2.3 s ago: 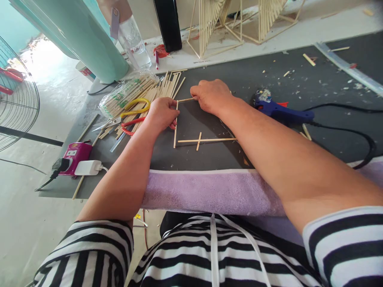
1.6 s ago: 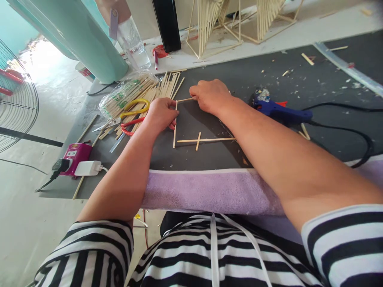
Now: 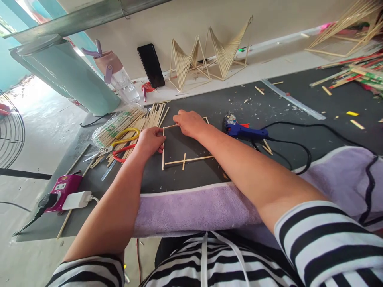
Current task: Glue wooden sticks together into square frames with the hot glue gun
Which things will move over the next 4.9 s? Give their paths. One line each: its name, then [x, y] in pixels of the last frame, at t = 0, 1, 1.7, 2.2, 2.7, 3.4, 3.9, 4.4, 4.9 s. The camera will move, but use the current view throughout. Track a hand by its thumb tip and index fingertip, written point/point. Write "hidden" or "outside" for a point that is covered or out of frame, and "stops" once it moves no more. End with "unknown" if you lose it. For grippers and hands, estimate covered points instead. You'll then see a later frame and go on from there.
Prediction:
right hand: [181, 123]/[177, 124] [179, 125]/[175, 126] [174, 126]/[169, 124] [174, 127]/[168, 123] [178, 125]/[174, 125] stops

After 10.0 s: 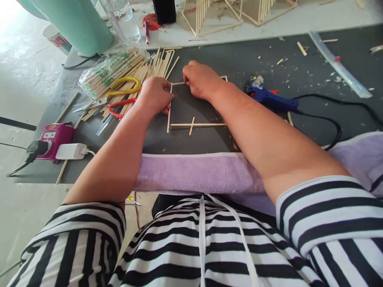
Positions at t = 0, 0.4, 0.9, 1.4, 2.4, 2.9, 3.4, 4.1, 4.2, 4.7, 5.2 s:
wooden stick: [169, 108] [169, 109] [168, 111] [168, 110] [168, 112] [168, 113] [170, 113] [171, 112] [171, 112] [166, 112] [160, 107]
left hand: [170, 95]/[172, 94] [172, 98]/[175, 93] [172, 98]/[175, 90] [171, 98]/[176, 92] [173, 99]/[172, 86] [174, 99]/[174, 87] [174, 99]/[173, 87] [175, 99]/[176, 88] [175, 100]/[177, 88] [171, 98]/[171, 87] [167, 88]/[165, 77]
right hand: [187, 83]/[186, 83] [188, 83]/[185, 83] [189, 82]/[184, 84] [189, 83]/[184, 84] [180, 85]/[176, 88] [178, 85]/[175, 90] stops

